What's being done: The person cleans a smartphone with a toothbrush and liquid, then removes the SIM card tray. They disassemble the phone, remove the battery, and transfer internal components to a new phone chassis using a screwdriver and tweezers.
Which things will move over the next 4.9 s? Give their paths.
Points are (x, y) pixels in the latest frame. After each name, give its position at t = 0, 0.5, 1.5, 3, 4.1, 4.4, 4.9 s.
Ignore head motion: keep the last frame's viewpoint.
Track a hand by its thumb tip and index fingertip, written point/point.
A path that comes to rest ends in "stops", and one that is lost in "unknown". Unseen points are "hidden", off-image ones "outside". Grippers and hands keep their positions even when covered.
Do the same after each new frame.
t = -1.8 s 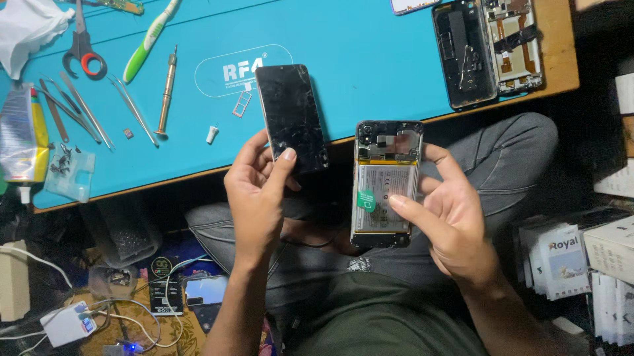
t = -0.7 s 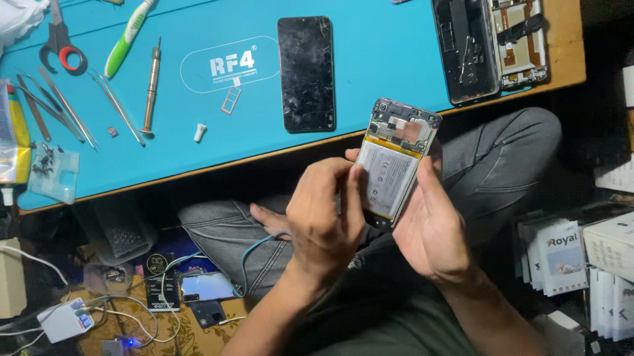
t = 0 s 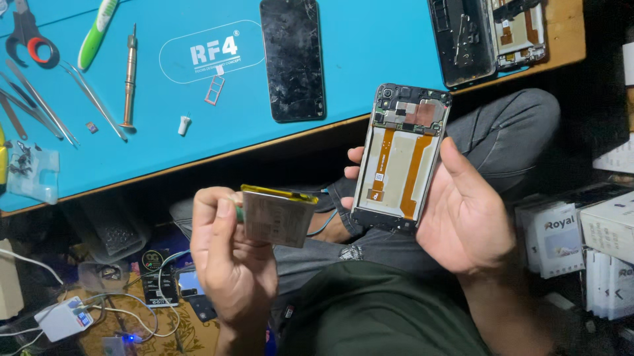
open phone chassis with circuit board: (400, 158) (381, 183) (375, 192) (360, 210) (358, 205) (388, 179) (371, 193)
silver phone battery with green pull tab: (277, 216) (345, 251) (340, 242) (314, 251) (310, 266) (311, 275) (312, 292)
left hand: (222, 205)/(234, 206) (348, 183)/(345, 175) (351, 185)/(348, 172) (333, 194)/(333, 194) (329, 205)/(321, 201) (331, 253)/(342, 250) (347, 251)/(339, 221)
right hand: (448, 141)/(370, 137) (426, 166)/(358, 153) (416, 184)/(370, 160) (396, 198)/(369, 158) (399, 199)/(377, 164) (432, 167)/(354, 162) (419, 182)/(341, 177)

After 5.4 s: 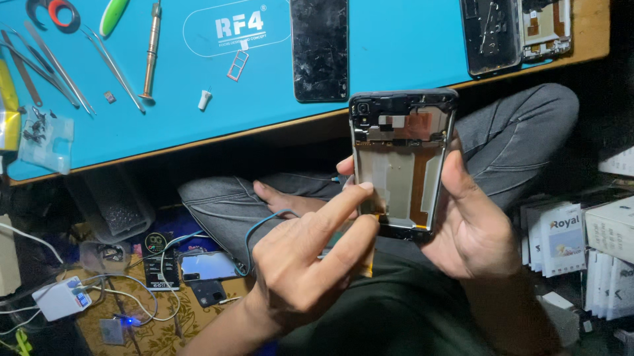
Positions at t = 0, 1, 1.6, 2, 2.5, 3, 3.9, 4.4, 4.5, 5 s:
open phone chassis with circuit board: (400, 164) (381, 181) (379, 190) (381, 188) (386, 186) (370, 163) (388, 138) (403, 126) (417, 115) outside
silver phone battery with green pull tab: (363, 263) (318, 251) (358, 261) (365, 264) (367, 264) (343, 247) (342, 175) (368, 166) (376, 158) outside
left hand: (354, 237)/(372, 221) (369, 205)/(327, 175) (372, 204)/(355, 176) (378, 206)/(362, 178) (383, 208)/(365, 179) (337, 177)/(342, 180) (325, 172)/(325, 164) (351, 172)/(342, 165) (357, 161)/(353, 156) (354, 129)/(341, 111)
right hand: (456, 154)/(367, 142) (440, 166)/(386, 136) (394, 173)/(401, 142) (392, 168)/(400, 141) (390, 165)/(400, 142) (396, 158)/(387, 123) (381, 181)/(399, 108) (382, 162)/(406, 94) (389, 151)/(414, 87) outside

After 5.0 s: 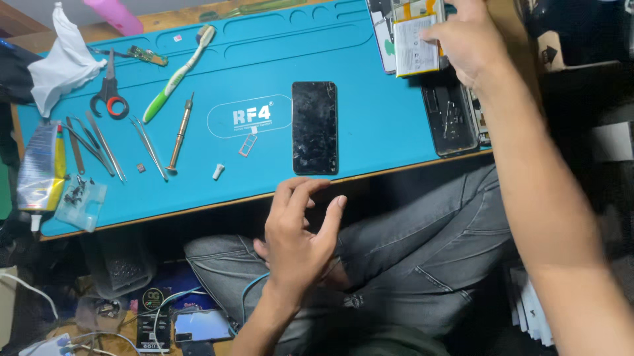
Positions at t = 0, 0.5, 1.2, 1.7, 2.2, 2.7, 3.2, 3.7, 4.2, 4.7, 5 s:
cracked-screen phone with pink back: (315, 128) (316, 126) (338, 170) (331, 209) (337, 206) (333, 205) (334, 203) (336, 205) (337, 269) (341, 281) (342, 279)
open phone chassis with circuit board: (417, 16) (400, 9) (376, 55) (376, 55) hidden hidden hidden hidden hidden hidden hidden
silver phone battery with green pull tab: (417, 46) (407, 44) (405, 57) (405, 57) (405, 57) hidden hidden hidden hidden hidden hidden
left hand: (340, 200)/(330, 186) (345, 156)/(289, 122) (347, 200)/(330, 164) (310, 286)/(308, 257) (312, 282)/(318, 256) (307, 277)/(313, 255) (312, 271)/(312, 250) (315, 264)/(311, 242) (313, 271)/(315, 270) (307, 279)/(320, 277) (309, 282)/(319, 281)
right hand: (420, 34)/(425, 5) (420, 28)/(422, 5) (336, 180)/(350, 136) (327, 216)/(328, 174) (322, 217)/(351, 164) (324, 208)/(330, 178) (328, 200)/(332, 189) (337, 194)/(341, 212) (331, 285)/(319, 235) (330, 302)/(322, 244) (334, 304)/(323, 249)

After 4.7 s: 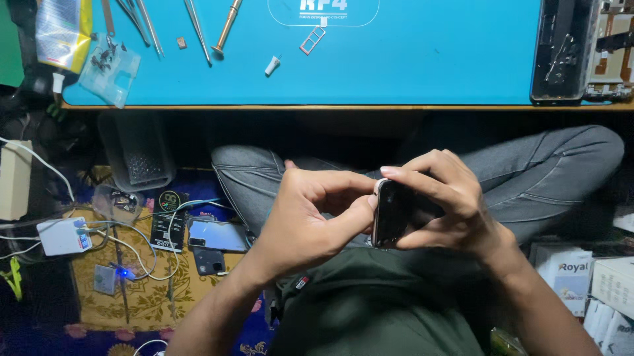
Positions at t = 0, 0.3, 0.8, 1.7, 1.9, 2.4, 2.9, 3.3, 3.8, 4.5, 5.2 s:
cracked-screen phone with pink back: (401, 212) (400, 211) (405, 212) (402, 192) (400, 186) (393, 168) (393, 163) (399, 163) (406, 159) (425, 143) (429, 137)
left hand: (381, 198)/(396, 199) (377, 204)/(390, 204) (383, 202)/(388, 212) (378, 218)/(380, 201) (377, 217)/(377, 191) (367, 177)/(370, 161) (361, 159)/(374, 153) (387, 142)/(399, 134) (389, 146)/(399, 139) (403, 163)/(411, 157) (404, 176)/(417, 162)
right hand: (378, 233)/(388, 169) (382, 235)/(386, 174) (381, 231)/(393, 173) (376, 220)/(396, 149) (377, 213)/(395, 143) (363, 191)/(394, 124) (366, 191)/(398, 115) (415, 153)/(407, 105) (400, 157)/(423, 101) (420, 138)/(453, 84) (420, 135)/(456, 82)

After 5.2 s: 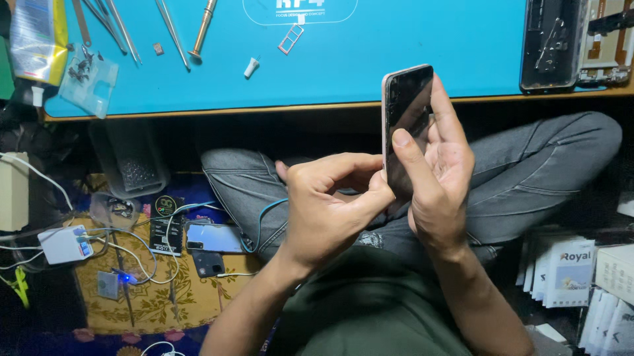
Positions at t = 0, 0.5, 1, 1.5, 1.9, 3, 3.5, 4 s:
cracked-screen phone with pink back: (406, 136) (408, 147) (409, 137) (404, 131) (407, 128) (426, 94) (422, 91) (412, 75)
left hand: (383, 178)/(395, 163) (378, 177)/(396, 158) (380, 190)/(393, 172) (378, 185)/(389, 163) (380, 175)/(390, 173) (389, 184)/(398, 160) (388, 176)/(395, 152) (380, 152)/(387, 128)
right hand: (397, 136)/(434, 78) (404, 152)/(431, 92) (400, 131)/(435, 78) (387, 131)/(428, 79) (392, 129)/(432, 80) (421, 84)/(454, 41) (433, 70)/(431, 44) (432, 47)/(406, 46)

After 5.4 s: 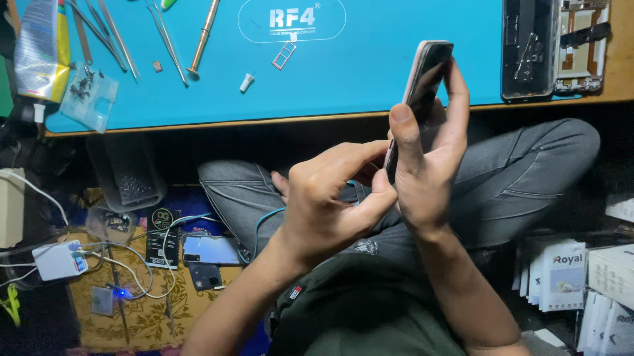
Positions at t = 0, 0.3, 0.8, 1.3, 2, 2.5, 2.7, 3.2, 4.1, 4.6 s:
cracked-screen phone with pink back: (420, 104) (417, 101) (375, 50) (400, 98) (392, 111) (391, 109) (393, 104) (378, 86) (394, 52) (387, 43)
left hand: (379, 172)/(392, 145) (377, 164)/(393, 141) (352, 110)/(348, 89) (354, 166)/(373, 135) (346, 176)/(369, 141) (355, 174)/(365, 144) (350, 182)/(364, 135) (366, 68)/(387, 16) (361, 22)/(369, 9) (343, 11)/outside
right hand: (399, 108)/(443, 60) (391, 110)/(447, 54) (434, 104)/(458, 19) (395, 123)/(416, 48) (383, 141)/(418, 60) (403, 129)/(407, 67) (395, 130)/(421, 57) (362, 137)/(399, 17) (380, 117)/outside (384, 105)/outside

